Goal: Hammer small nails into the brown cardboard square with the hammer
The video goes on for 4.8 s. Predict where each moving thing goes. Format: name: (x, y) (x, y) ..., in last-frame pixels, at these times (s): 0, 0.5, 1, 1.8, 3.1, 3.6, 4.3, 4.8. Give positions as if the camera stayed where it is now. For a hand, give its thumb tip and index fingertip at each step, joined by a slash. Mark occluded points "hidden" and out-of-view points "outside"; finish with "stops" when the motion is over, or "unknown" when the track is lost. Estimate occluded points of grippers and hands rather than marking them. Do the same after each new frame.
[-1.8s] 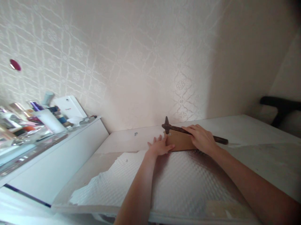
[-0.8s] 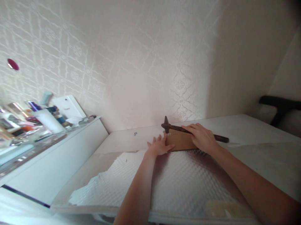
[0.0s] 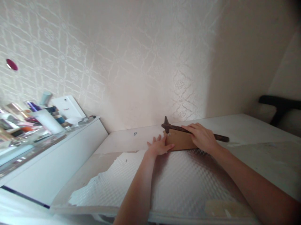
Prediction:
dark wooden-handled hammer: (192, 133) (192, 132) (194, 130) (196, 130) (213, 133) (209, 136) stops
right hand: (193, 133)/(182, 127) (192, 133)/(182, 128) (195, 132)/(183, 126) (195, 131)/(185, 126) (206, 131)/(206, 126) (200, 118)/(198, 115) unknown

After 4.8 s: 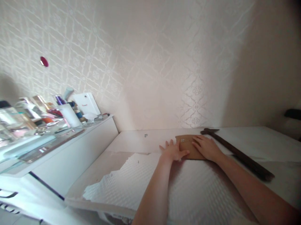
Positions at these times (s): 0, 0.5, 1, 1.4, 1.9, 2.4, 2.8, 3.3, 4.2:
small metal nail: hidden hidden hidden hidden hidden (180, 136) (181, 138) (182, 141) (182, 142)
left hand: (191, 151)/(180, 142) (147, 129)/(149, 129) (144, 136)/(143, 135) (146, 131)/(145, 131) (189, 130)/(188, 132) (179, 135)/(180, 135) (180, 137)/(181, 137) (181, 142)/(184, 141) (182, 143)/(183, 143)
right hand: (194, 140)/(192, 138) (192, 143)/(189, 140) (192, 143)/(190, 139) (191, 143)/(190, 139) (190, 143)/(189, 140) (190, 145)/(189, 141) stops

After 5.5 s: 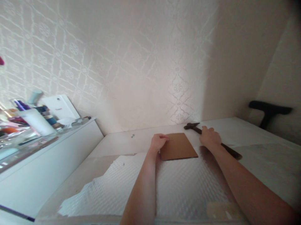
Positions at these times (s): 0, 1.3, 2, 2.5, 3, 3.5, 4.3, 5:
dark wooden-handled hammer: (210, 138) (197, 130) (194, 131) stops
right hand: (203, 134)/(203, 131) (190, 132)/(184, 128) (189, 132)/(182, 129) (189, 132)/(181, 129) (189, 133)/(180, 131) (189, 133)/(180, 130) (190, 131)/(181, 128) (189, 132)/(180, 130)

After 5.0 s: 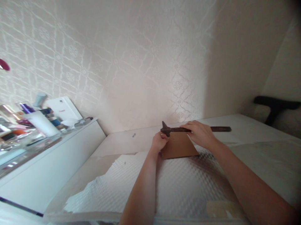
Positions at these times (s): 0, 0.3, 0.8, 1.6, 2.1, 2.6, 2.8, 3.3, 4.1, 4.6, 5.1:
left hand: (167, 140)/(167, 138) (167, 141)/(167, 137) (167, 141)/(167, 137) (167, 140)/(167, 137) (167, 140)/(167, 136) (171, 148)/(166, 136) (174, 150)/(162, 136) unknown

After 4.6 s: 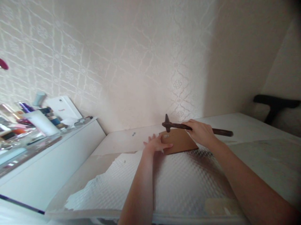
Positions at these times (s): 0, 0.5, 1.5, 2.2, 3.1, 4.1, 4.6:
dark wooden-handled hammer: (195, 129) (194, 129) (194, 129) (194, 128) (197, 122) (195, 128) (192, 131)
right hand: (190, 130)/(181, 125) (190, 130)/(181, 126) (190, 130)/(181, 126) (190, 129)/(181, 124) (191, 122)/(185, 116) (189, 128)/(182, 122) (188, 131)/(179, 127)

